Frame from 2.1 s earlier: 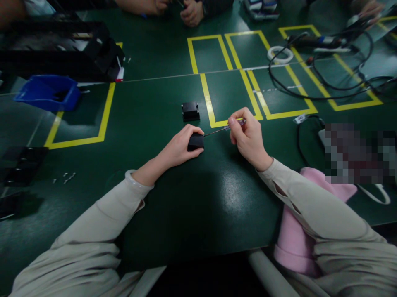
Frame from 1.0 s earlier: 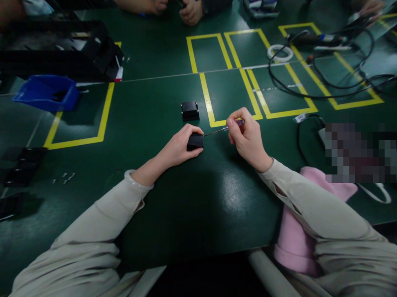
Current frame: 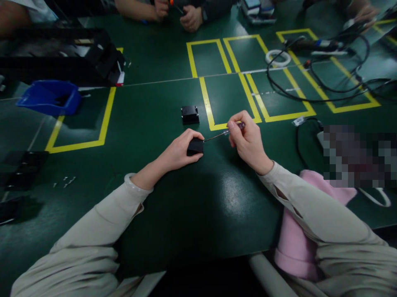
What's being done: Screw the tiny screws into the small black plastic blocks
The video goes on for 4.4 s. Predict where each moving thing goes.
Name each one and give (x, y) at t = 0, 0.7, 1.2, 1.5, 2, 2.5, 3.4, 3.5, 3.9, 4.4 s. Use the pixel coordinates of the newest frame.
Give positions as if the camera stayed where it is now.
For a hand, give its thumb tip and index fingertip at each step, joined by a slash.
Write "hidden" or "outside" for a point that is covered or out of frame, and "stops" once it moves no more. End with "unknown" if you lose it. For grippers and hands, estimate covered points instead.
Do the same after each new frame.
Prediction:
right hand: (228, 122)/(230, 128) (227, 127)/(227, 127) (227, 127)/(227, 129) (227, 126)/(228, 129) (226, 126)/(227, 130) (226, 127)/(227, 131) (226, 129)/(225, 128) stops

